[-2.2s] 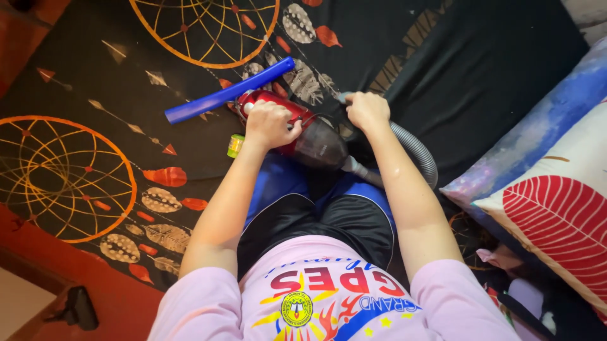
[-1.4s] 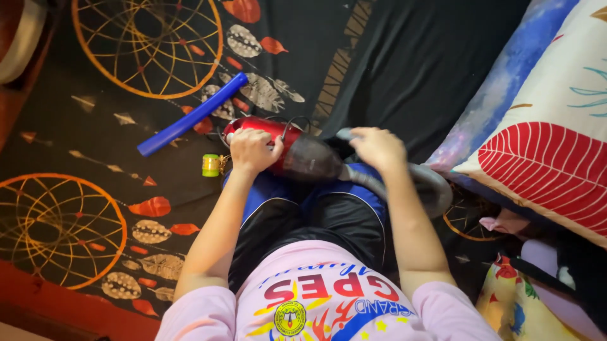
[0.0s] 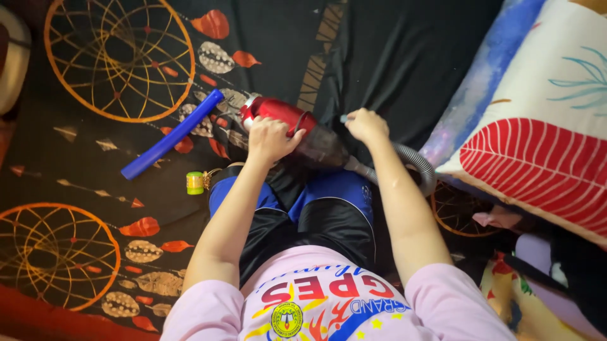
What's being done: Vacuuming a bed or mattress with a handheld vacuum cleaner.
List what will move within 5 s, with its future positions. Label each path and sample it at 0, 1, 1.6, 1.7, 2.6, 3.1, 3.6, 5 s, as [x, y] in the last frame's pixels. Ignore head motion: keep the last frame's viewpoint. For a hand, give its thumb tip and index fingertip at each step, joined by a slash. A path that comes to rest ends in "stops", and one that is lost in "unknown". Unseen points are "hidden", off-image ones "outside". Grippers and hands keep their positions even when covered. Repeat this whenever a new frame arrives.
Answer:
red handheld vacuum cleaner with grey hose: [300, 131] [322, 119] [305, 113] [297, 120] [309, 125] [334, 104] [340, 96] [325, 92]
left hand: [302, 132]/[284, 136] [328, 110]/[313, 110] [309, 113]/[294, 110] [300, 117]/[285, 115] [310, 120]/[293, 119] [342, 92]/[325, 90] [351, 89]/[338, 88] [331, 78]/[316, 79]
right hand: [347, 123]/[348, 115] [365, 72]/[365, 68] [352, 102]/[350, 95] [348, 115]/[348, 106] [370, 142]/[372, 134] [429, 71]/[432, 66] [414, 66]/[415, 64] [411, 56]/[416, 52]

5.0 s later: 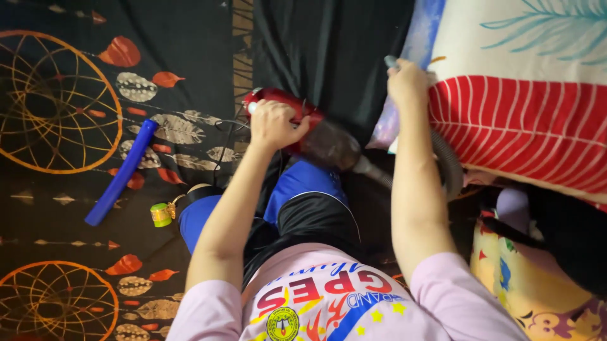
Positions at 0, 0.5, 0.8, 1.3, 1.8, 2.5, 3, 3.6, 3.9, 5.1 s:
red handheld vacuum cleaner with grey hose: [305, 129] [299, 123] [299, 120] [303, 116] [320, 42] [335, 67] [329, 67] [316, 70] [307, 47] [295, 40]
left hand: [307, 119]/[291, 122] [306, 115]/[291, 115] [306, 123]/[284, 122] [305, 112]/[289, 116] [332, 28]/[310, 31] [349, 39]/[333, 43] [342, 45]/[327, 50] [327, 72]/[308, 67] [324, 34]/[303, 32] [305, 34]/[291, 35]
right hand: [392, 67]/[397, 60] [384, 68]/[388, 64] [369, 91]/[374, 102] [363, 120]/[364, 114] [430, 6]/outside [425, 28]/[423, 16] [408, 63]/[406, 55] [401, 73]/[406, 61] [430, 30]/[433, 21] [370, 83]/[374, 72]

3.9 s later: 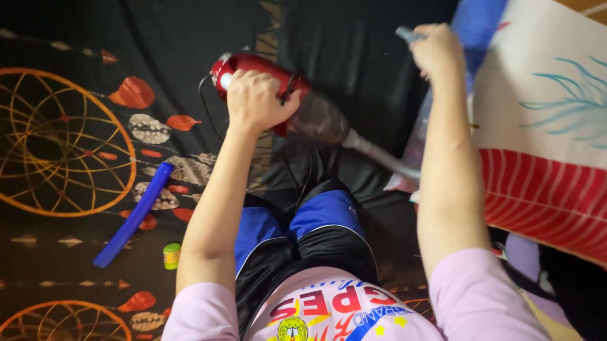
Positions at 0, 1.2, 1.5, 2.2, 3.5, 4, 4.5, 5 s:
red handheld vacuum cleaner with grey hose: [285, 100] [273, 90] [262, 83] [269, 98] [282, 131] [277, 129] [278, 68] [299, 64]
left hand: [297, 92]/[276, 95] [279, 92]/[265, 97] [268, 90]/[254, 94] [279, 104]/[267, 108] [289, 142]/[269, 153] [279, 139]/[260, 149] [289, 62]/[264, 68] [307, 51]/[290, 60]
right hand: [414, 44]/[416, 29] [362, 106]/[363, 92] [364, 100]/[364, 87] [339, 20]/[353, 20] [362, 83]/[348, 78] [373, 96]/[366, 86] outside outside

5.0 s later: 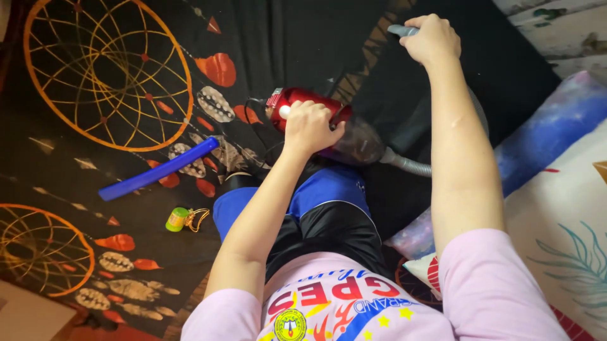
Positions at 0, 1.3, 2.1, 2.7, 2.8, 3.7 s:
red handheld vacuum cleaner with grey hose: [328, 126] [318, 120] [354, 110] [342, 111] [337, 113] [300, 115]
left hand: [342, 123]/[325, 122] [327, 132]/[303, 126] [370, 104]/[350, 99] [349, 117]/[333, 112] [342, 121]/[324, 116] [301, 121]/[279, 117]
right hand: [402, 41]/[408, 23] [419, 143]/[424, 126] [438, 14]/[445, 1] [414, 52]/[417, 43] [406, 61]/[408, 50] [335, 97]/[337, 98]

